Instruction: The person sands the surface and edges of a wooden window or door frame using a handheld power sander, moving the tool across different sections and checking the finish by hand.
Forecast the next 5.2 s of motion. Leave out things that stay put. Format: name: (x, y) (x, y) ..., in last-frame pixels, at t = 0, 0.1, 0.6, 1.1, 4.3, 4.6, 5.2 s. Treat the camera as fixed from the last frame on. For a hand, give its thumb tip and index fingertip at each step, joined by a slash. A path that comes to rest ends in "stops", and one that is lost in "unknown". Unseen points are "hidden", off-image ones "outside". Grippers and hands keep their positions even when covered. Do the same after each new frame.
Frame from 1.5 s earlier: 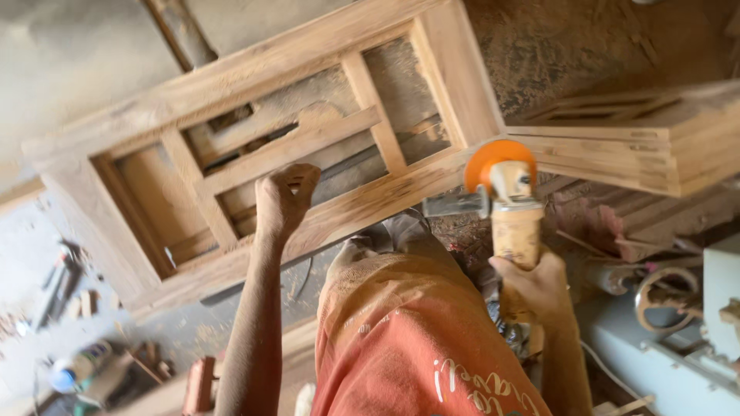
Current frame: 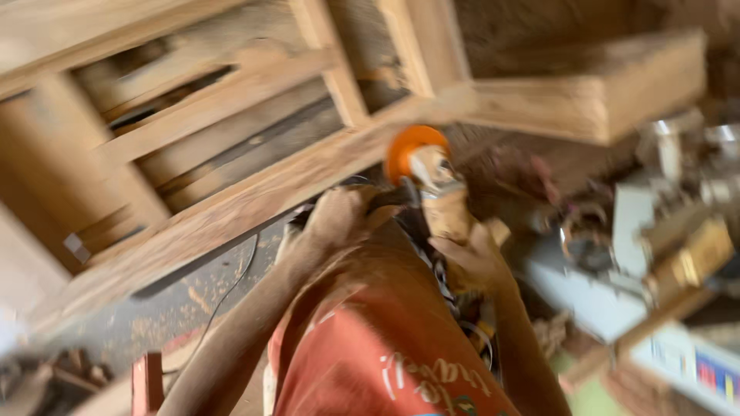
handheld power sander with orange disc: (441, 199) (446, 213) (480, 255) (522, 277) hidden hidden hidden
left hand: (397, 210)/(392, 193) (411, 226)/(393, 211) (450, 238)/(442, 217) (383, 101)/(380, 91) unknown
right hand: (437, 243)/(442, 226) (441, 258)/(448, 240) (478, 294)/(472, 281) (503, 276)/(496, 278) outside outside outside

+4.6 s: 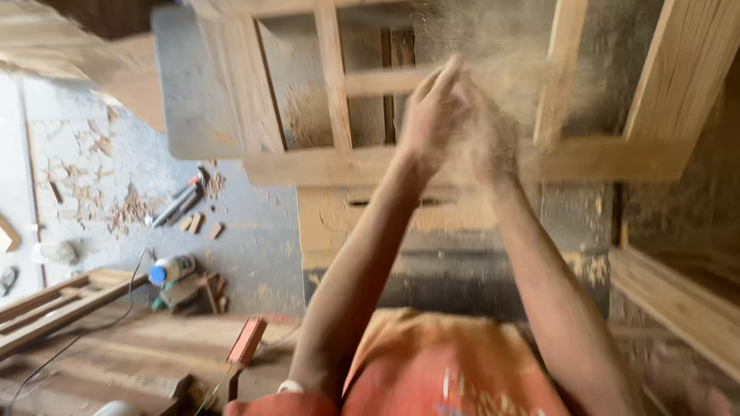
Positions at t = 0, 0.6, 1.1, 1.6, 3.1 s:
wooden window frame with crossbars: (422, 80) (422, 80) (422, 80) (422, 80) outside
left hand: (391, 63)/(396, 60) (446, 110)/(487, 130) (500, 112)/(500, 112) (388, 144)/(410, 146) outside
right hand: (500, 103)/(502, 69) (564, 122)/(525, 114) (442, 188)/(433, 173) (540, 164)/(518, 151) (576, 60)/(573, 70)

